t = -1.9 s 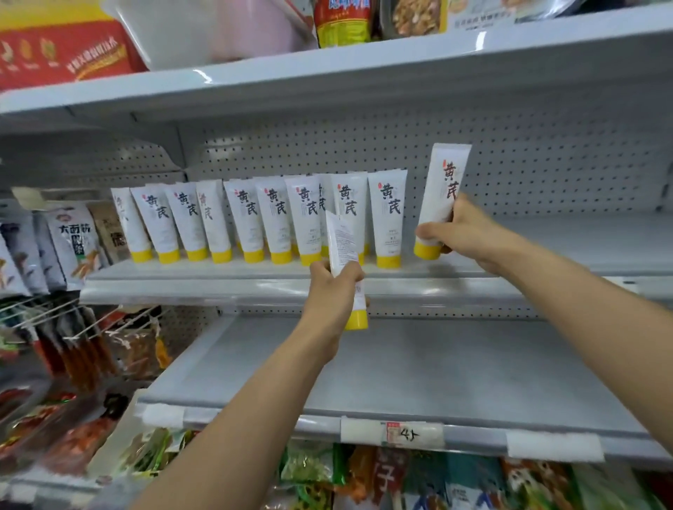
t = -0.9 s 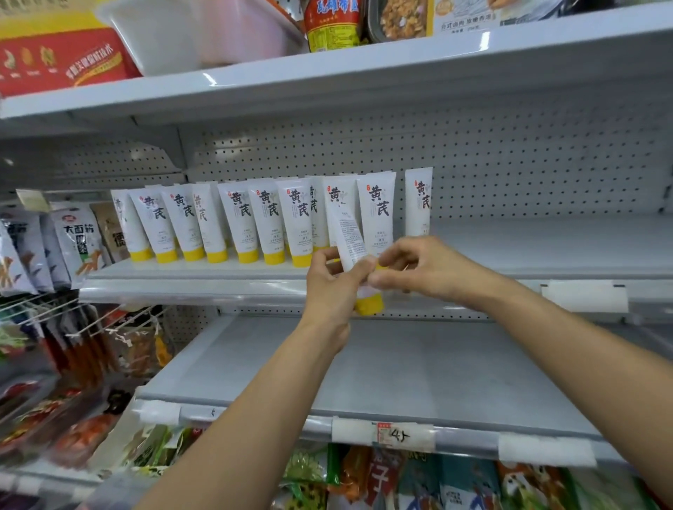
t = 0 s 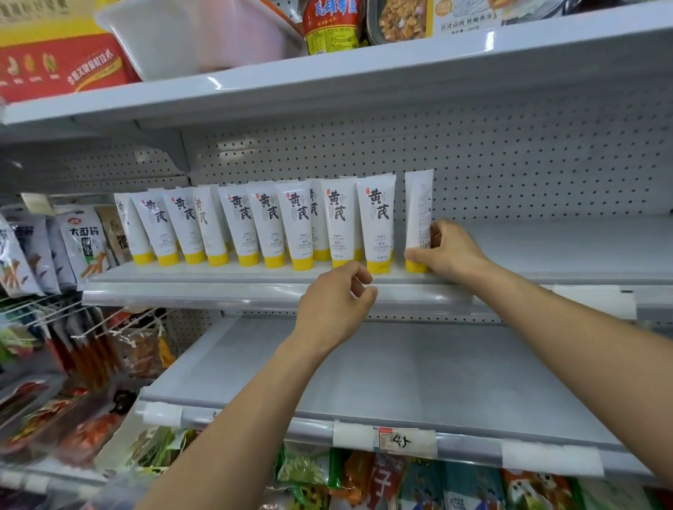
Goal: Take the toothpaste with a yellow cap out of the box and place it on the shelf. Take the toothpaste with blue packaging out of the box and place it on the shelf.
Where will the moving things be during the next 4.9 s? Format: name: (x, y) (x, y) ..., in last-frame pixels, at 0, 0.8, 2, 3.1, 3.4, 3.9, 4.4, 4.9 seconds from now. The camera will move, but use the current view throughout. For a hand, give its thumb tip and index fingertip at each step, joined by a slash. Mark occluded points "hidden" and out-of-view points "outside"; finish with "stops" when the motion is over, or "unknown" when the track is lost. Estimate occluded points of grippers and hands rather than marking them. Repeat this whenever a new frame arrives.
blue and white tube: hidden hidden hidden (341, 495) (467, 416) (514, 208) (474, 207) (489, 202)
blue and white tube: hidden hidden hidden (295, 471) (411, 379) (423, 256) (430, 237) (458, 221)
left hand: (372, 284)/(371, 279) (284, 392)/(282, 381) outside (316, 507)/(312, 474) (435, 426)/(419, 392) (440, 292)/(435, 260) (442, 266)/(439, 242) (471, 239)/(470, 225)
right hand: (404, 253)/(421, 237) (329, 376)/(324, 354) outside (337, 501)/(356, 487) (448, 445)/(440, 417) (481, 243)/(494, 221) (457, 239)/(468, 218) (475, 239)/(479, 225)

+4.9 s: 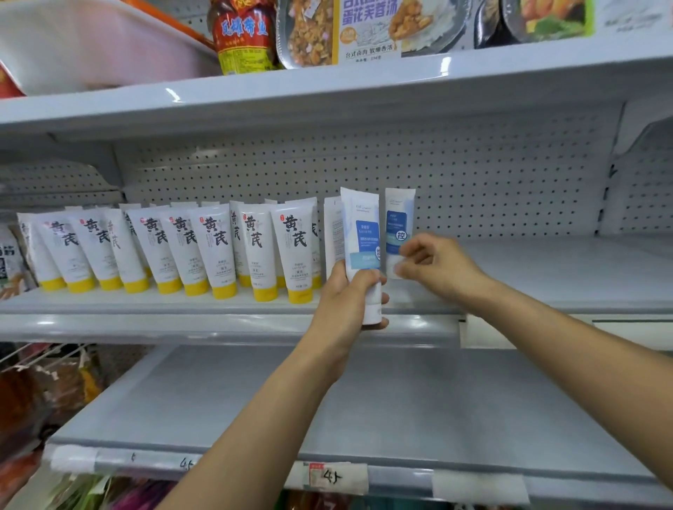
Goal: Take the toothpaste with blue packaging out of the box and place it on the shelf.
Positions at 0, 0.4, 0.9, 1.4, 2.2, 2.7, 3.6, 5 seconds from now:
blue and white tube: (364, 252) (382, 241) (393, 246) (393, 244) hidden hidden hidden (398, 241)
blue and white tube: hidden hidden hidden hidden hidden hidden outside (470, 246)
blue and white tube: hidden hidden hidden hidden hidden hidden outside (384, 317)
left hand: (375, 271)/(376, 256) (391, 258)/(395, 244) (375, 292)/(371, 278) (375, 293)/(371, 283) (183, 488)/(186, 475) outside outside (395, 324)/(384, 321)
right hand: (392, 267)/(398, 252) (370, 291)/(367, 276) (382, 287)/(390, 261) (385, 289)/(396, 263) (191, 472)/(190, 455) outside outside (473, 299)/(466, 274)

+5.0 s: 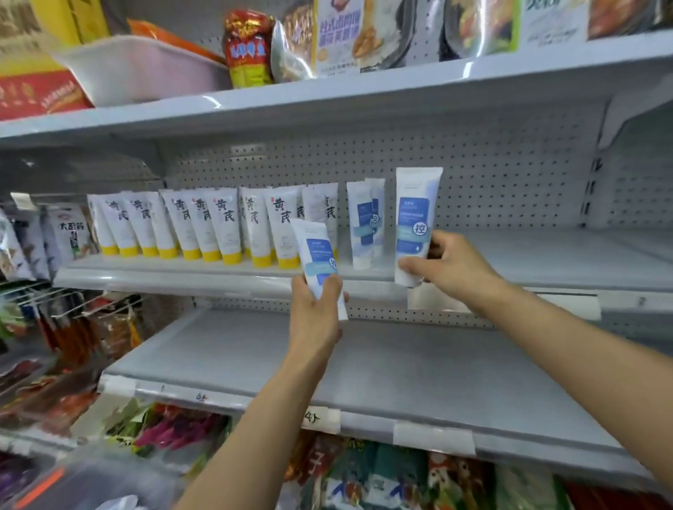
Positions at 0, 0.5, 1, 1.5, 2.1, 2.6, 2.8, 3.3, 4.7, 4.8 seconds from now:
blue and white tube: (415, 225) (411, 222) (410, 219) (409, 213) stops
blue and white tube: (320, 267) (333, 241) (334, 244) (361, 231) (392, 223) (401, 227) stops
left hand: (336, 277)/(330, 276) (349, 258)/(341, 246) (352, 258)/(338, 238) (363, 237)/(377, 230) (361, 272)/(363, 264) (362, 275)/(365, 272) (355, 273)/(358, 270) (286, 355)/(286, 342) outside outside
right hand: (400, 263)/(398, 244) (397, 248)/(402, 232) (408, 233)/(414, 224) (362, 278)/(366, 254) (378, 263)/(390, 238) (387, 266)/(398, 244) (390, 262)/(411, 240) (334, 351)/(328, 326) outside outside

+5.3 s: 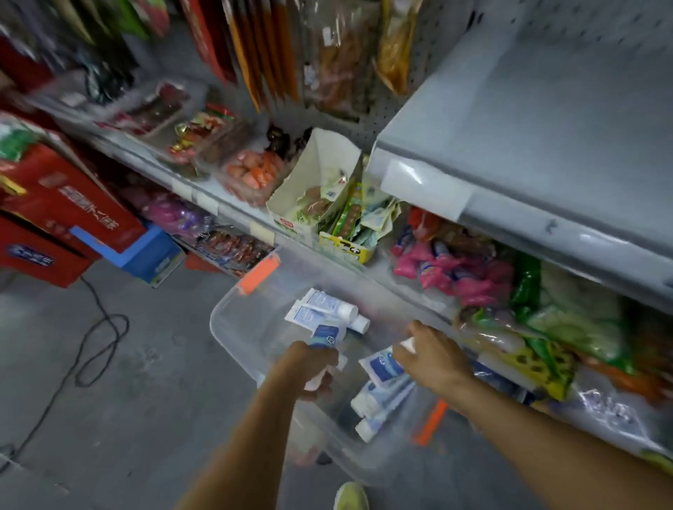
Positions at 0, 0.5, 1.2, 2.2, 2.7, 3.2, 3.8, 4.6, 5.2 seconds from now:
blue and white tube: (324, 347) outside hidden hidden hidden hidden hidden hidden hidden
left hand: (336, 362)/(327, 368) outside unknown
right hand: (395, 342)/(406, 334) outside unknown

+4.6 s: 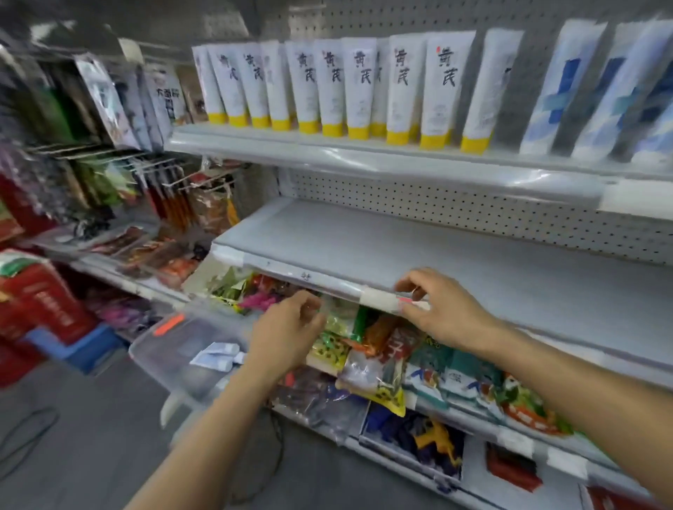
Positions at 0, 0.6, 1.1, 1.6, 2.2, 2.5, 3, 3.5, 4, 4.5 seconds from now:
blue and white tube: hidden hidden (253, 371) (251, 373) (225, 350) (220, 330) (407, 338) outside outside outside
blue and white tube: hidden hidden (238, 391) (238, 380) (219, 355) (201, 332) (344, 333) (627, 229) outside outside
left hand: (324, 313)/(321, 306) (204, 357)/(206, 359) (238, 379)/(241, 392) (240, 370)/(248, 383) (229, 357)/(232, 366) (227, 341)/(230, 343) (383, 355)/(371, 347) (646, 274)/(624, 244) outside outside
right hand: (397, 303)/(393, 287) (232, 355)/(235, 357) (247, 383)/(256, 393) (235, 379)/(243, 396) (231, 360)/(238, 355) (219, 353)/(231, 339) (399, 381)/(403, 359) outside outside outside

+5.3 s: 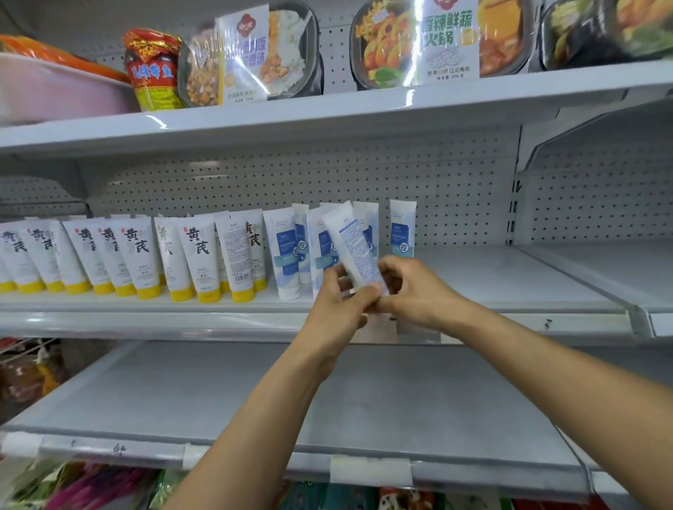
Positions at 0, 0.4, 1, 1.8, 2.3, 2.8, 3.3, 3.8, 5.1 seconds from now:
blue and white tube: (355, 252) (399, 255) stops
blue and white tube: outside outside outside outside outside outside outside outside (370, 413)
blue and white tube: outside outside outside outside outside outside outside outside (320, 427)
left hand: (376, 282)/(362, 263) (366, 296)/(359, 286) (369, 305)/(363, 295) outside outside outside outside outside (357, 455)/(345, 428)
right hand: (357, 306)/(362, 278) (390, 290)/(390, 268) (413, 294)/(413, 275) (122, 493)/(125, 471) outside outside outside outside (386, 486)/(385, 436)

